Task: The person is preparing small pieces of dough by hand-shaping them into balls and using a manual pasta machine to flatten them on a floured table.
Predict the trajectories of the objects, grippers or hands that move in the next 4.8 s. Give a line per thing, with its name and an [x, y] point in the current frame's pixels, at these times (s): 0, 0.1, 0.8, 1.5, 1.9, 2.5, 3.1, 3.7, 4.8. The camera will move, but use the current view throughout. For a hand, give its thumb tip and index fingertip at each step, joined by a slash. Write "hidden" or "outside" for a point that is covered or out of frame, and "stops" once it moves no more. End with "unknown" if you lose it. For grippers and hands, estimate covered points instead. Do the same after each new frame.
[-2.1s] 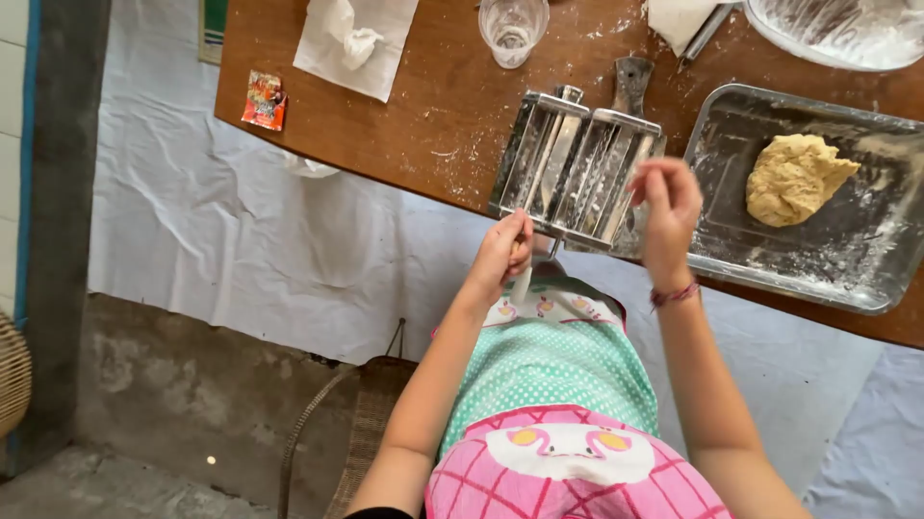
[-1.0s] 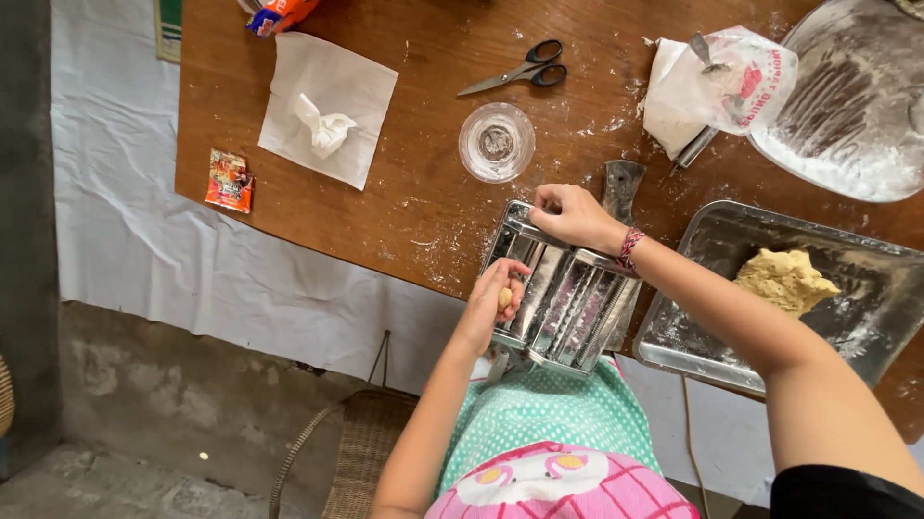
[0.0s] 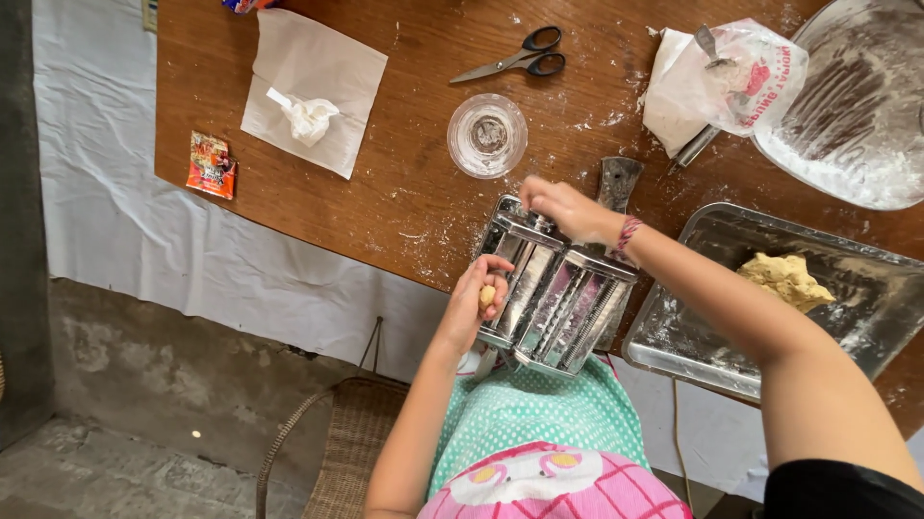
small piece of dough: [487, 296] [486, 295] [484, 296] [477, 301] [477, 299] [474, 303] [472, 300] [475, 302] [576, 403]
left hand: [480, 259]/[508, 267] [480, 259]/[507, 266] [483, 262]/[506, 266] [492, 273]/[504, 287] [493, 274]/[502, 289] [484, 273]/[500, 290] [482, 270]/[499, 289] [485, 272]/[501, 290] [573, 423]/[572, 399]
right hand: [530, 200]/[524, 208] [546, 193]/[536, 206] [541, 229]/[527, 211] [572, 214]/[544, 211] [559, 190]/[527, 208] [518, 214]/[526, 221] [539, 182]/[516, 204] [529, 214]/[529, 223] [568, 406]/[589, 402]

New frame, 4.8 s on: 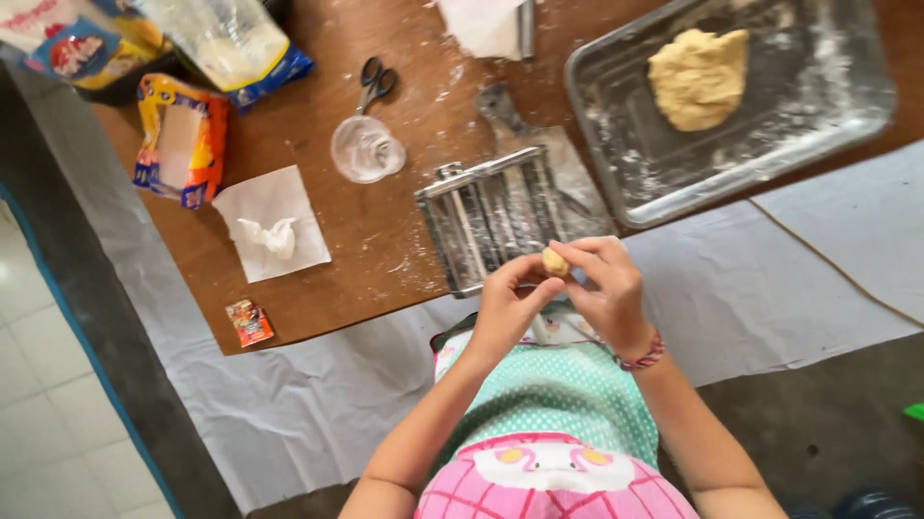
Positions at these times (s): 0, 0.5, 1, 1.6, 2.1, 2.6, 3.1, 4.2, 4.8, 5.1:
large lump of yellow dough: [697, 78] [697, 78] [697, 78] [697, 78] [680, 72] [755, 28] outside outside stops
small piece of dough: [556, 261] [761, 314] [857, 318] [709, 197] [645, 164] [626, 157] [648, 144] [667, 117] [624, 130] [610, 132]
left hand: [568, 279]/[561, 264] [773, 327]/[764, 322] [870, 297]/[859, 306] [734, 200]/[720, 185] [665, 164]/[656, 158] [641, 152]/[629, 151] [660, 141]/[655, 143] [662, 106]/[661, 109] [623, 121]/[628, 116] [607, 123]/[617, 117]
right hand: [552, 268]/[554, 246] [751, 327]/[768, 297] [878, 324]/[866, 280] [724, 161]/[721, 154] [663, 119]/[708, 32] [768, 23]/outside outside outside [478, 1]/[457, 6] [487, 27]/[473, 33]

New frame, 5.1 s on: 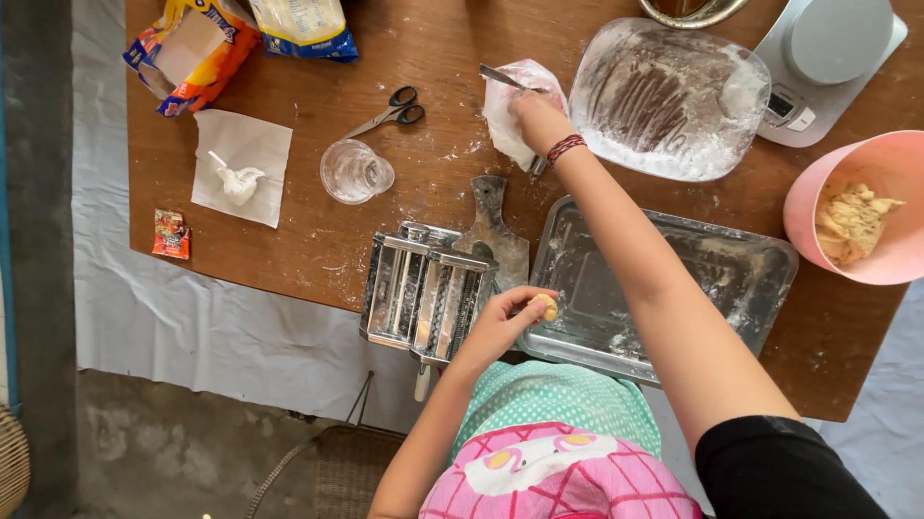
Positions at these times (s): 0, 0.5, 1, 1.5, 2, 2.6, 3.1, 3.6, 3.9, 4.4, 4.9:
small piece of dough: [546, 307] [532, 310] [520, 279] [555, 287] [585, 284] [545, 271] [534, 251] [532, 264] [541, 280] [589, 291] [649, 302]
left hand: [546, 302]/[559, 297] [531, 308]/[544, 301] [515, 274]/[529, 267] [552, 282]/[564, 277] [582, 287]/[591, 272] [541, 274]/[550, 255] [529, 252]/[543, 237] [525, 266]/[540, 249] [534, 282]/[547, 266] [588, 292]/[597, 276] [655, 316]/[635, 279]
right hand: [528, 120]/[515, 115] [509, 98]/[511, 96] [602, 231]/[590, 219] [726, 291]/[722, 274] [683, 315]/[674, 301] [549, 130]/[538, 116] [526, 122]/[519, 111] [528, 110]/[529, 96] [580, 178]/[583, 167] [696, 276]/[690, 264] [735, 328]/[732, 310]

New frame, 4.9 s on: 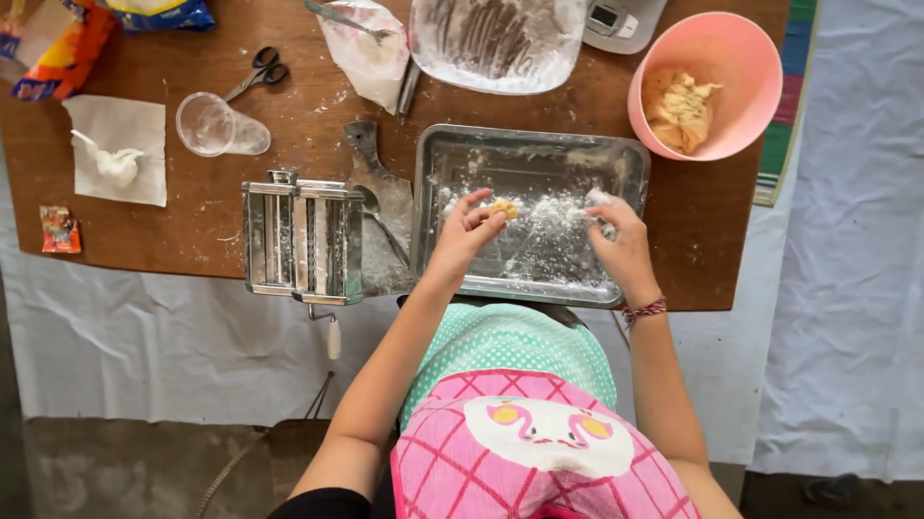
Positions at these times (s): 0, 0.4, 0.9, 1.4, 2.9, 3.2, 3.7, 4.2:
small piece of dough: [502, 209] [535, 206] [532, 204] [522, 200] [512, 200] [497, 205] [461, 184] [464, 190]
left hand: [504, 218]/[491, 192] [538, 210]/[532, 195] [534, 203]/[530, 192] [523, 215]/[501, 176] [508, 203]/[505, 192] [481, 188]/[494, 186] [456, 185]/[456, 168] [453, 187]/[456, 172]
right hand: [591, 225]/[584, 208] [538, 215]/[541, 196] [543, 201]/[537, 196] [513, 211]/[524, 194] [524, 188]/[515, 191] [506, 195]/[502, 195] [490, 228]/[486, 219] [556, 208]/[551, 196]

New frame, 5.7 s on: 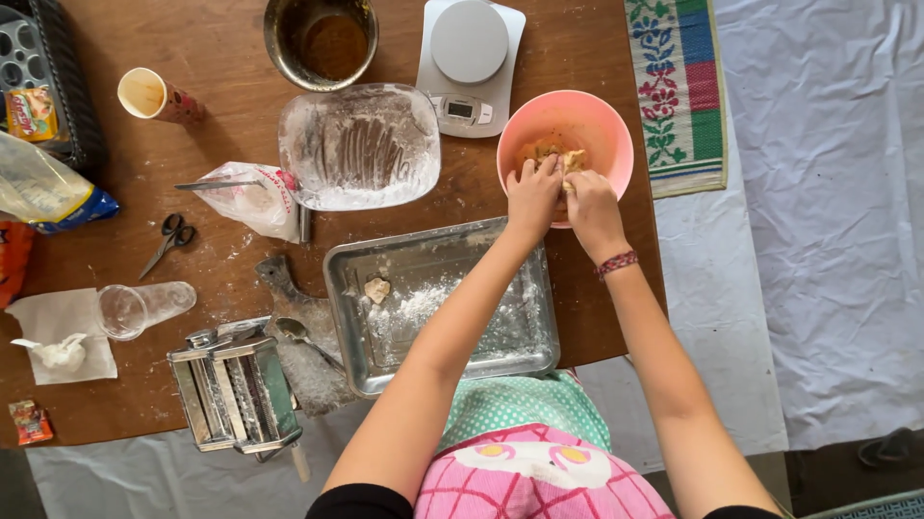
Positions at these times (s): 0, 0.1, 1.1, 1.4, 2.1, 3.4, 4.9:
large lump of yellow dough: [556, 159] [556, 159] [539, 183] stops
small piece of dough: hidden hidden [425, 267] [409, 289] [415, 295] [417, 305] [402, 276]
left hand: [552, 178]/[560, 161] [552, 178]/[560, 160] [427, 280]/[428, 267] [393, 293]/[400, 294] [374, 302]/[375, 280] [408, 322]/[401, 309] [333, 321]/[344, 315]
right hand: [569, 190]/[564, 180] [570, 191]/[565, 182] [431, 294]/[431, 267] [397, 307]/[398, 287] [402, 301]/[400, 295] [401, 294]/[395, 306] [420, 265]/[414, 256]

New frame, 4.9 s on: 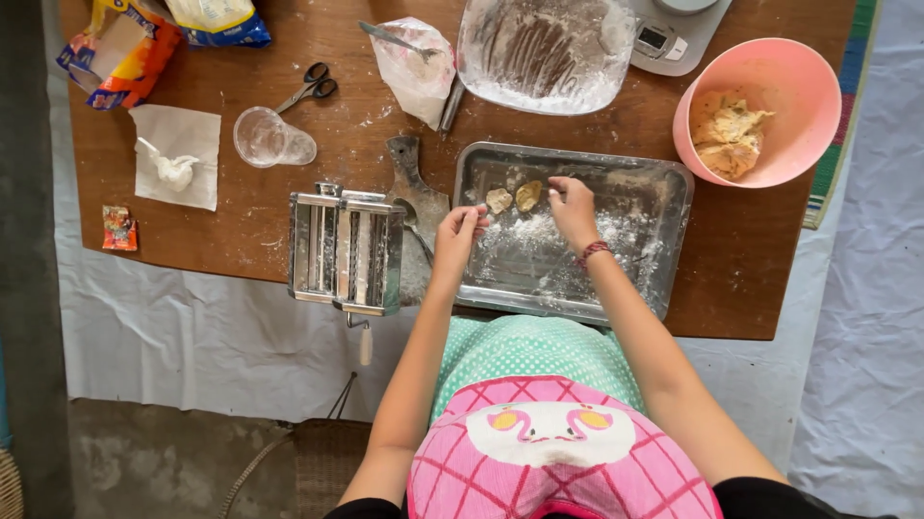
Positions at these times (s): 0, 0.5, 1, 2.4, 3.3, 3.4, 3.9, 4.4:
large lump of yellow dough: [728, 134] [728, 134] [728, 134] [728, 134] [728, 134] [728, 134] [709, 134] [733, 128]
small piece of dough: [528, 195] [529, 192] [529, 204] [540, 203] [550, 204] [552, 204] stops
left hand: [474, 208]/[485, 206] [536, 203]/[533, 199] [539, 211]/[534, 199] [557, 204]/[551, 203] [537, 207]/[541, 205] [541, 203]/[544, 199] [675, 166]/[688, 159] [710, 160]/[712, 144]
right hand: [551, 189]/[548, 178] [697, 156]/[696, 148] [561, 210]/[563, 192] [552, 212]/[552, 206] [738, 166]/[742, 155] [736, 148]/[759, 135] [700, 152]/[703, 144] [737, 151]/[736, 135]

